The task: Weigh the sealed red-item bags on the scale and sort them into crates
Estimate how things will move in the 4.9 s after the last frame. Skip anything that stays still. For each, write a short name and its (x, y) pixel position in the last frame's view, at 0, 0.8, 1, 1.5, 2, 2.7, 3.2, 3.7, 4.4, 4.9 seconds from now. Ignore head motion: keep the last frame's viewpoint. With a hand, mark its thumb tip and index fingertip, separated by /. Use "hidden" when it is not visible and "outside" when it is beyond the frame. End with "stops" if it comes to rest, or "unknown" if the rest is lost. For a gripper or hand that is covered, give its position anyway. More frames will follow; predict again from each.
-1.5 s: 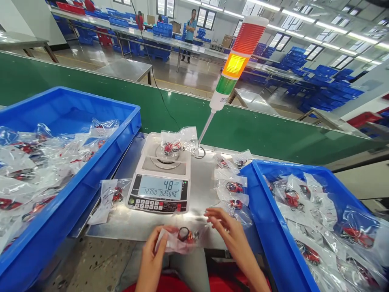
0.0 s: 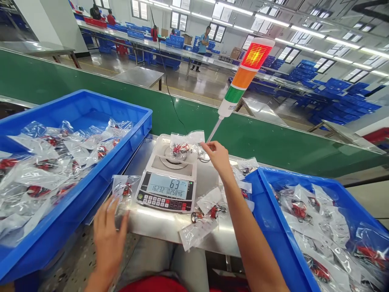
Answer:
sealed bag of red parts with white leaflet: (186, 148) (252, 178) (248, 194) (199, 232) (180, 233) (173, 226) (179, 241) (174, 258) (180, 233) (179, 234)
sealed bag of red parts with white leaflet: (124, 192) (177, 128) (176, 147) stops
left hand: (132, 214)/(124, 198) (163, 135)/(162, 136) (182, 152)/(177, 141) (196, 218)/(187, 225) (188, 250)/(181, 227) (178, 240)/(173, 221) (172, 243)/(168, 240) (170, 240)/(167, 231) (171, 221)/(168, 224) (163, 221)/(155, 241)
right hand: (201, 144)/(204, 148) (266, 184)/(266, 186) (264, 203)/(261, 201) (223, 220)/(211, 208) (188, 245)/(188, 241) (187, 253)/(181, 263) (193, 252)/(186, 234) (187, 253)/(187, 255) (194, 229)/(188, 225) (192, 233)/(190, 220)

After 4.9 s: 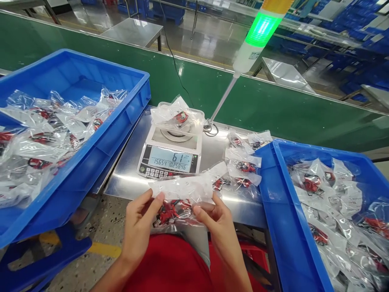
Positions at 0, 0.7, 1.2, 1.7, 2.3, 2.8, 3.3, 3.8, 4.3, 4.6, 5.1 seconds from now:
sealed bag of red parts with white leaflet: (181, 204) (188, 196) (188, 194) (193, 192) (193, 188) (195, 190) (216, 193) (219, 196) (215, 197) (213, 199) (211, 198)
left hand: (162, 193)/(156, 210) (173, 191)/(173, 186) (179, 196)/(175, 189) (183, 201)/(178, 195) (182, 204)/(175, 188) (182, 205)/(179, 196) (196, 208)/(190, 199) (201, 211)/(193, 200) (200, 221)/(198, 200) (199, 222)/(199, 196) (202, 217)/(201, 199)
right hand: (193, 204)/(192, 191) (201, 197)/(201, 194) (194, 211)/(197, 192) (196, 208)/(195, 199) (194, 202)/(194, 195) (198, 205)/(198, 200) (220, 207)/(219, 201) (225, 211)/(223, 205) (223, 212)/(220, 203) (222, 215)/(219, 206) (221, 214)/(217, 207)

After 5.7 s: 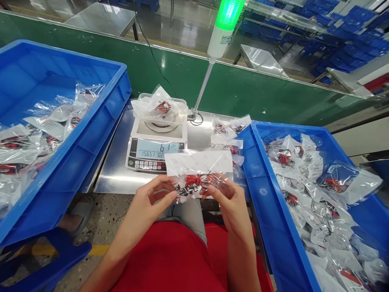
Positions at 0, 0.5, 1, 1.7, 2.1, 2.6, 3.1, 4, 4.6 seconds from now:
sealed bag of red parts with white leaflet: (199, 174) (194, 175) (191, 174) (187, 176) (183, 175) (187, 174) (192, 171) (194, 171) (198, 169)
left hand: (178, 189)/(177, 183) (181, 194)/(181, 183) (186, 193)/(185, 180) (185, 187)/(181, 183) (184, 183)/(181, 176) (182, 180)/(176, 171) (184, 184)/(178, 174) (187, 188)/(176, 178) (181, 187)/(173, 168)
right hand: (205, 184)/(204, 181) (200, 185)/(199, 180) (197, 186)/(197, 180) (195, 184)/(194, 183) (195, 181)/(189, 178) (193, 186)/(193, 180) (192, 188)/(200, 181) (192, 187)/(202, 184) (195, 184)/(204, 175)

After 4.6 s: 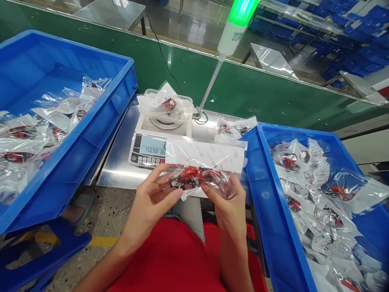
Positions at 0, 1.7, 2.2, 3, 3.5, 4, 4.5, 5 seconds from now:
sealed bag of red parts with white leaflet: (234, 163) (234, 163) (234, 163) (234, 163) (248, 159) hidden hidden hidden

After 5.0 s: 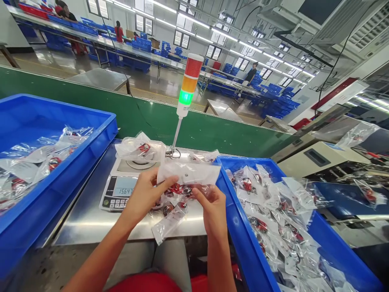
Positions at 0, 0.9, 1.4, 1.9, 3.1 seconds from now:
sealed bag of red parts with white leaflet: (187, 181) (187, 169) (185, 167) (186, 166) (177, 209)
left hand: (182, 175)/(176, 178) (175, 167)/(171, 165) (178, 175)/(174, 167) (175, 170)/(175, 165) (171, 209)/(170, 205)
right hand: (190, 188)/(192, 185) (193, 185)/(192, 181) (195, 181)/(193, 177) (194, 179)/(194, 175) (189, 206)/(191, 210)

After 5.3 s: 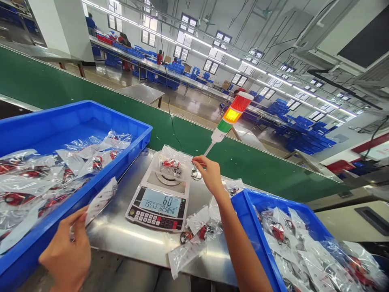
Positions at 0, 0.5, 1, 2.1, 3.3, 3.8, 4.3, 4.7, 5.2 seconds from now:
sealed bag of red parts with white leaflet: (101, 201) (120, 180) (144, 154) (177, 165) stops
sealed bag of red parts with white leaflet: (173, 165) (171, 164) (115, 134) hidden hidden hidden hidden hidden hidden
sealed bag of red parts with white leaflet: hidden hidden hidden (228, 216) (206, 223) (217, 218) (203, 223) (193, 212) (198, 209)
right hand: (194, 161)/(191, 163) (182, 153)/(178, 149) (175, 101)/(172, 98) (229, 217)/(227, 212) (219, 219)/(212, 219) (229, 217)/(223, 219) (218, 218)/(211, 224) (212, 227)/(202, 219) (215, 220)/(202, 215)

